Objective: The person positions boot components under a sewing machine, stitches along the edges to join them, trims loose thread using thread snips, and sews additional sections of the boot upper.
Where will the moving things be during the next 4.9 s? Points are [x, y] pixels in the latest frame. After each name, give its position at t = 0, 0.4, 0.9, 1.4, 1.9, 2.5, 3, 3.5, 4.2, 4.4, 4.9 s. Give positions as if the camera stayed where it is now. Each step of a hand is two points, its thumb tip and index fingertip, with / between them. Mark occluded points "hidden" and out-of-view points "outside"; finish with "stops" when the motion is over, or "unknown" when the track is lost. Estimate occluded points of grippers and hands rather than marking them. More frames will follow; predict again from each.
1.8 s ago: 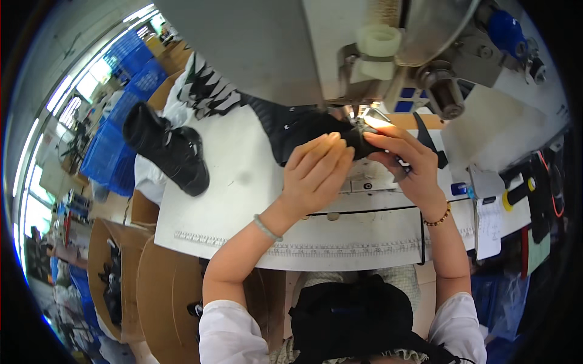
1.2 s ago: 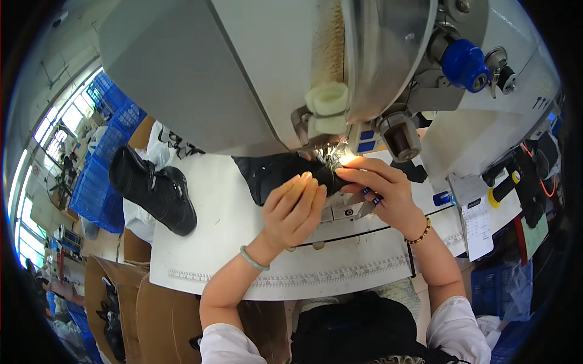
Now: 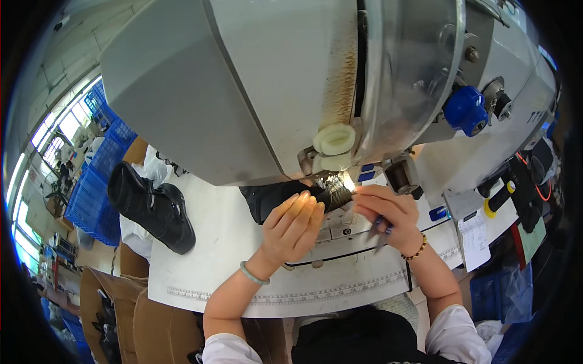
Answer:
black boot upper: [276, 197] [276, 192] [285, 192] [280, 194] [279, 197] [274, 195] [270, 197] [266, 196] [258, 198] [255, 197] [251, 195]
blue-handled thread snips: [380, 231] [374, 211] [371, 220] [367, 228] [364, 223] [361, 232] [363, 229] [361, 217] [364, 211] [365, 209] [365, 204]
left hand: [317, 212]/[320, 204] [316, 208]/[312, 199] [318, 207]/[321, 206] [320, 207]/[322, 207] [315, 209]/[320, 210] [315, 209]/[320, 199] [308, 212]/[318, 204] [307, 206]/[316, 195] [297, 206]/[310, 191] [298, 207]/[313, 192] [297, 209]/[309, 188]
right hand: [356, 209]/[358, 200] [374, 226]/[370, 195] [360, 202]/[362, 190] [362, 212]/[349, 196] [357, 212]/[351, 201] [355, 217]/[346, 199] [359, 213]/[343, 199] [355, 213]/[349, 201] [357, 209]/[353, 195] [358, 208]/[353, 194] [353, 199]/[345, 186]

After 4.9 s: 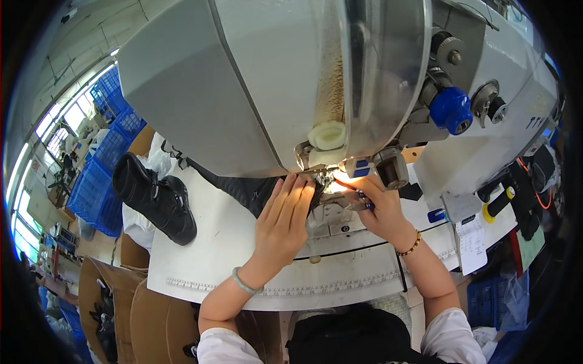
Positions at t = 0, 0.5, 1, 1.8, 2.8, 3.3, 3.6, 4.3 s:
black boot upper: [252, 189] [253, 185] [241, 202] [249, 206] [249, 211] [258, 233] stops
blue-handled thread snips: [363, 201] [365, 190] [384, 218] [403, 246] stops
left hand: [297, 204]/[308, 184] [277, 206]/[300, 175] [304, 224]/[303, 190] [299, 213]/[289, 176] [308, 211]/[292, 182] [308, 213]/[285, 194] [311, 215]/[290, 194] [317, 210]/[290, 194]
right hand: [352, 197]/[344, 183] [356, 196]/[350, 179] [384, 224]/[389, 216] [308, 222]/[307, 225] [305, 226]/[310, 230] [311, 228]/[319, 238] [310, 224]/[316, 234] [314, 221]/[311, 229]

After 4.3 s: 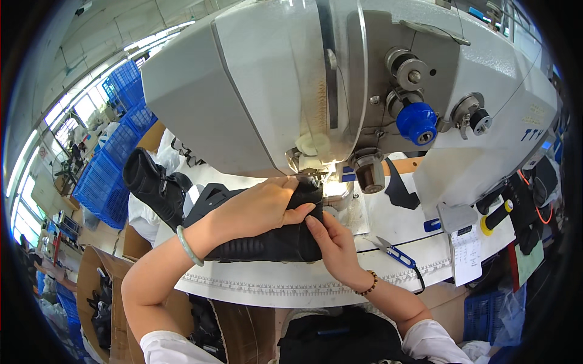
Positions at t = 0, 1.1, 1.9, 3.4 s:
black boot upper: [255, 227] [269, 250] [262, 249] [262, 230]
left hand: [313, 211]/[289, 195] [297, 201]/[293, 199] [308, 205]/[281, 191] [300, 268]/[301, 217]
right hand: [309, 221]/[307, 229] [324, 217]/[314, 216] [317, 216]/[310, 217] [324, 224]/[319, 225]

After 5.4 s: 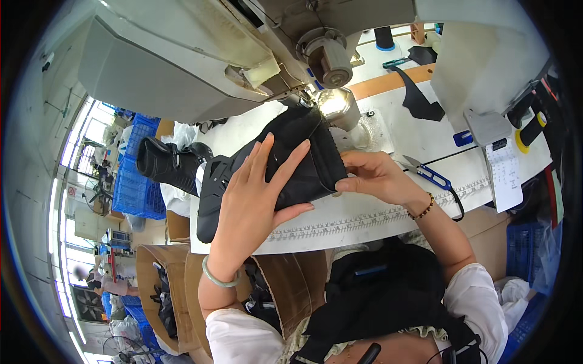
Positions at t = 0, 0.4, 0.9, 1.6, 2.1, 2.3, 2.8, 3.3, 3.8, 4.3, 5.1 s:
black boot upper: [269, 173] [265, 171] [266, 169] [275, 186] [267, 181] [268, 180] [266, 177] [264, 177] [263, 176] [262, 172] [274, 189]
left hand: [307, 208]/[302, 146] [309, 204]/[306, 143] [311, 203]/[308, 145] [316, 134]/[298, 117] [316, 139]/[307, 124] [314, 140]/[310, 115] [318, 134]/[308, 127] [317, 128]/[307, 123] [316, 118]/[314, 116] [301, 126]/[301, 109] [306, 127]/[309, 122]
right hand: [339, 186]/[340, 179] [335, 177]/[332, 170] [321, 154]/[315, 156] [323, 142]/[316, 150] [320, 155]/[316, 158] [318, 155]/[314, 157] [318, 150]/[313, 150] [320, 144]/[314, 148] [320, 147]/[324, 158] [323, 150]/[322, 151] [330, 140]/[323, 138]

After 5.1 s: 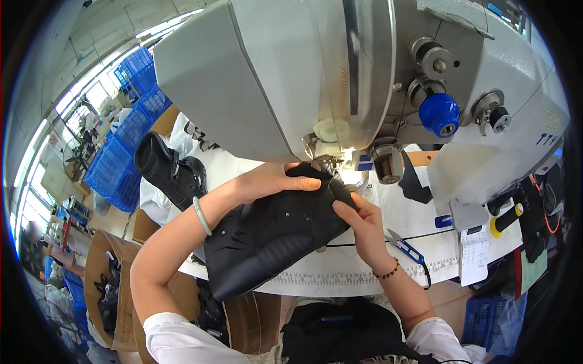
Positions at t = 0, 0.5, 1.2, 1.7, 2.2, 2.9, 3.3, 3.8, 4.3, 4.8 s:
black boot upper: [273, 232] [324, 261] [319, 258] [319, 257] [318, 255] [318, 252] [306, 249] [293, 246] [286, 243] [278, 234]
left hand: [319, 186]/[318, 180] [324, 197]/[332, 194] [322, 197]/[326, 194] [320, 197]/[324, 194] [319, 191]/[322, 188] [319, 186]/[320, 187] [317, 181]/[321, 184] [306, 177]/[312, 174] [308, 176]/[311, 171] [302, 169]/[310, 172]
right hand: [337, 204]/[329, 199] [357, 176]/[352, 188] [356, 181]/[357, 192] [358, 181]/[362, 192] [358, 185]/[354, 189] [362, 181]/[379, 174] [363, 179]/[381, 179] [360, 181]/[378, 183] [360, 179]/[378, 183] [360, 182]/[379, 190]

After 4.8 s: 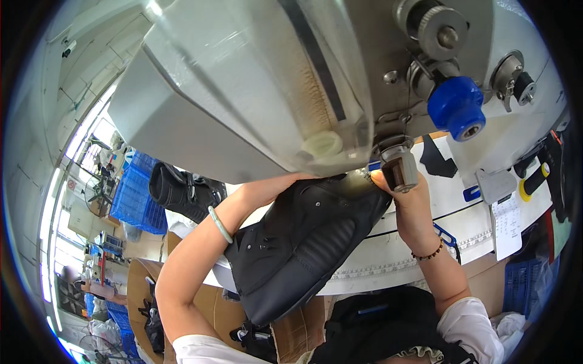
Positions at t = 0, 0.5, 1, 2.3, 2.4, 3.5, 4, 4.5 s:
black boot upper: [301, 241] [303, 241] [297, 233] [288, 214] [288, 214] [284, 214] [284, 219] [281, 214]
left hand: [315, 170]/[324, 169] [273, 298]/[239, 267] [248, 266]/[232, 250] [247, 247]/[195, 246] [247, 247]/[194, 247] [342, 222]/[340, 200] [351, 219]/[346, 198] [347, 217]/[346, 198]
right hand: [375, 174]/[397, 180] [368, 180]/[391, 190] [372, 179]/[395, 192] [362, 210]/[351, 201] [362, 208]/[350, 199] [360, 210]/[353, 205] [368, 210]/[353, 195] [366, 209]/[352, 193]

